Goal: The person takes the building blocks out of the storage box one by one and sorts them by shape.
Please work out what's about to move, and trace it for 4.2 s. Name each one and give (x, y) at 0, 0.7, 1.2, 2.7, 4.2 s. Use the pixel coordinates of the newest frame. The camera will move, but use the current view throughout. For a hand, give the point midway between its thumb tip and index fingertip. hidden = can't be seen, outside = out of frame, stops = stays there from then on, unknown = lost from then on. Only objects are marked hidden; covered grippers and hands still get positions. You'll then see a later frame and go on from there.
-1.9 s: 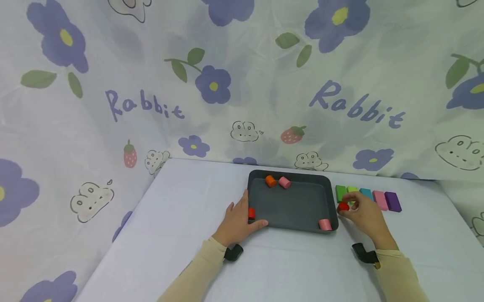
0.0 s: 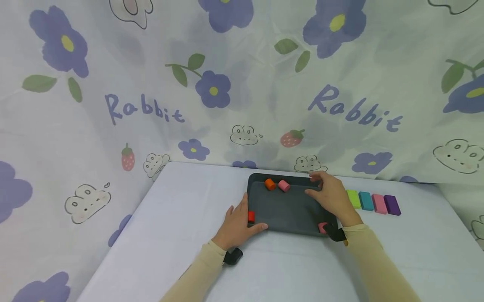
pink cylinder block: (284, 185) (284, 185) (284, 185) (283, 188) (297, 184)
right hand: (302, 183) (286, 183) (279, 183) (274, 189) (288, 185)

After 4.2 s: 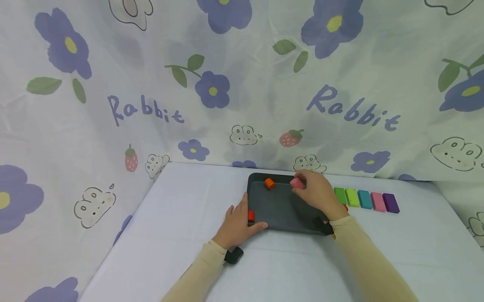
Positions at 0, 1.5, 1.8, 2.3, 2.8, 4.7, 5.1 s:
pink cylinder block: (296, 183) (340, 194) (347, 198) (357, 203) (358, 209) (355, 212) (355, 213)
right hand: (287, 184) (332, 197) (339, 200) (350, 206) (349, 213) (348, 211) (344, 204)

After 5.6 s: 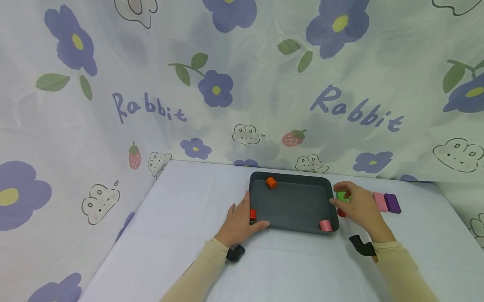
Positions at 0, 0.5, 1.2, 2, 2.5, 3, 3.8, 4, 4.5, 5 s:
orange cylinder block: (271, 182) (271, 182) (271, 182) (271, 182) (271, 182) (271, 181) (275, 180) (279, 179) (292, 181) (304, 185)
right hand: (326, 196) (309, 187) (289, 179) (274, 179) (267, 180) (262, 182) (265, 182) (268, 181) (281, 181) (295, 185)

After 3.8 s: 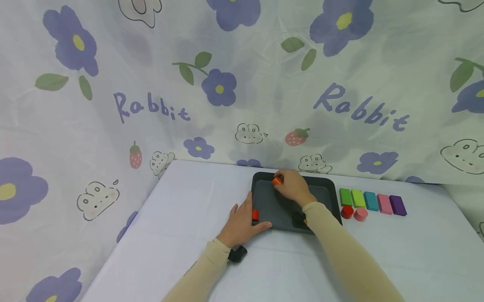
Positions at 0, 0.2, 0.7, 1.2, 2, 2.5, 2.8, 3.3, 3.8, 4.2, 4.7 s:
orange cylinder block: (278, 180) (282, 180) (294, 181) (307, 185) (336, 194) (355, 201) (364, 206) (374, 209) stops
right hand: (267, 182) (270, 181) (283, 182) (298, 185) (328, 196) (347, 202) (356, 207) (368, 212) stops

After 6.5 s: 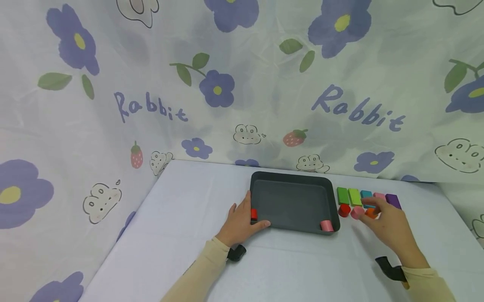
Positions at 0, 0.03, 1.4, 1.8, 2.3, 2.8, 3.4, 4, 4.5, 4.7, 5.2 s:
pink cylinder block: (327, 226) (327, 226) (327, 226) (327, 226) (324, 226) (323, 228) (325, 225) (330, 216) (337, 210) (343, 209) (357, 210)
right hand: (354, 210) (353, 210) (321, 222) (318, 224) (316, 226) (315, 229) (317, 226) (320, 216) (326, 212) (331, 212) (346, 212)

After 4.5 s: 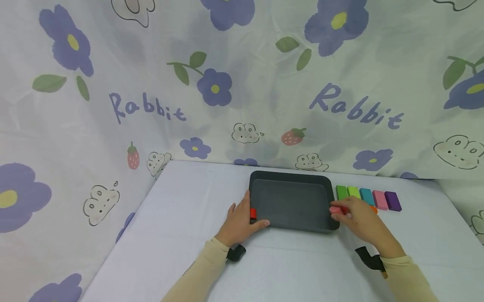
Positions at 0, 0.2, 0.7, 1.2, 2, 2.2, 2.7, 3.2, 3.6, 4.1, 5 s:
pink cylinder block: (336, 211) (342, 209) (356, 210) (370, 209) (385, 210) (386, 211) (387, 214) stops
right hand: (325, 213) (330, 212) (345, 212) (358, 212) (377, 213) (378, 213) (382, 215) (380, 216) (380, 215) (374, 210) (325, 201)

